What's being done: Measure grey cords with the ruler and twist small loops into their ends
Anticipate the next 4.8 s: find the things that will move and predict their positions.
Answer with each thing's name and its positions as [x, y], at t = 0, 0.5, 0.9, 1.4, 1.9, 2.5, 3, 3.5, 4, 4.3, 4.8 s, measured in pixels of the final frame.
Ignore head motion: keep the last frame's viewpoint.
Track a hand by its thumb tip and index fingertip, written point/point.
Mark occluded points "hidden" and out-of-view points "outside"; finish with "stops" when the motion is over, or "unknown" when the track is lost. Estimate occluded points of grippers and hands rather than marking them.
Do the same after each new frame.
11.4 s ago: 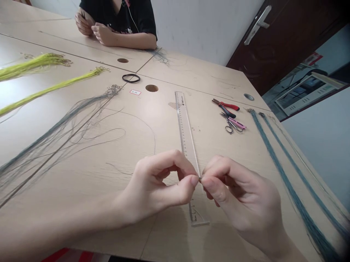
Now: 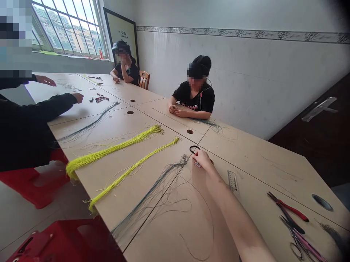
thin grey cord: [161, 196] [167, 191] [180, 187] outside outside outside outside outside outside outside outside
right hand: [193, 154]/[194, 154] [202, 160]/[203, 163] [208, 152]/[209, 154] unknown

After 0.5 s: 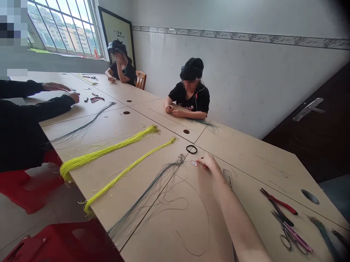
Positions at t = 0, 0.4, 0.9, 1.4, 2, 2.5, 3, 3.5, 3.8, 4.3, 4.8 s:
thin grey cord: [164, 191] [177, 186] outside outside outside outside outside outside outside outside outside
right hand: [198, 159]/[200, 162] [205, 151]/[206, 153] outside unknown

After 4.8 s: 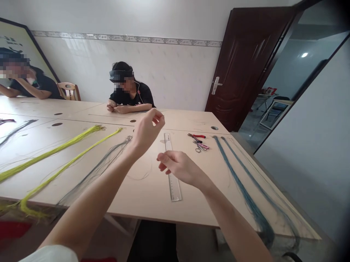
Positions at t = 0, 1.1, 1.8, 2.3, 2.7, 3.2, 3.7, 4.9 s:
clear plastic ruler: [172, 166] [172, 166] [172, 166] [172, 166] [175, 166] [171, 176] [168, 183] [161, 187]
thin grey cord: [165, 146] [175, 177] [185, 193] [175, 203] [174, 194] [173, 214] [174, 220] [168, 224]
left hand: [162, 117]/[163, 119] [185, 154]/[183, 156] [187, 145]/[188, 148] [174, 144]/[174, 146] [176, 148]/[176, 151] [174, 148]/[174, 151] [177, 149]/[177, 152] [173, 146]/[174, 150]
right hand: [159, 153]/[161, 164] [172, 178]/[172, 184] [184, 222]/[184, 224] unknown

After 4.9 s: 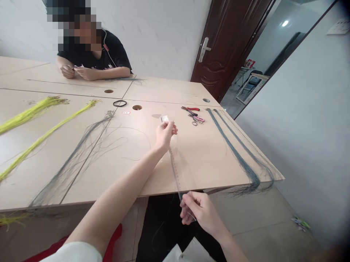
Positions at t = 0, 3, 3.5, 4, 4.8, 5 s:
clear plastic ruler: [176, 164] hidden hidden [270, 125] [239, 168] [235, 168]
thin grey cord: [180, 195] [184, 140] [186, 140] [195, 157] [201, 155] [201, 155]
left hand: [172, 119]/[174, 124] [185, 138]/[184, 141] [187, 141]/[186, 145] [197, 151]/[193, 157] [202, 154]/[199, 160] [202, 154]/[200, 159]

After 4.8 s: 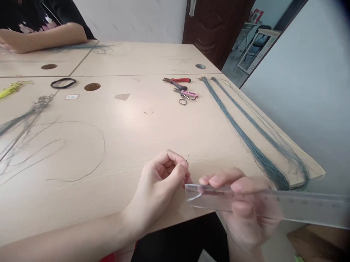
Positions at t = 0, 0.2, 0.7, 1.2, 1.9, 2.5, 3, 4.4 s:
clear plastic ruler: hidden hidden [253, 184] [254, 181] [254, 181] [255, 180] [257, 178] [179, 133]
thin grey cord: [187, 163] [188, 163] [196, 172] [197, 175] [198, 175] [198, 175] [198, 175] [181, 161]
left hand: [189, 161]/[185, 173] [189, 162]/[185, 172] [196, 176]/[196, 185] [195, 178]/[201, 184] [193, 180]/[199, 189] [195, 180]/[200, 188] [193, 182]/[195, 190] [185, 156]/[178, 170]
right hand: [237, 201]/[240, 190] [222, 199]/[236, 190] [236, 183]/[242, 177] [235, 183]/[242, 179] [234, 183]/[240, 178] [235, 183]/[241, 178] [234, 182]/[240, 177] [187, 167]/[191, 185]

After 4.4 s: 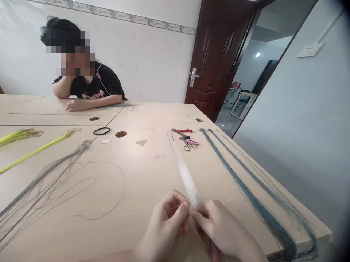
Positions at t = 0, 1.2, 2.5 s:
clear plastic ruler: [186, 178] [185, 190] [185, 190]
thin grey cord: [188, 204] [206, 239] [204, 231]
left hand: [191, 199]/[186, 213] [209, 240]/[204, 251] [205, 233]/[203, 242]
right hand: [193, 212]/[197, 233] [207, 225]/[213, 243] [210, 230]/[210, 231]

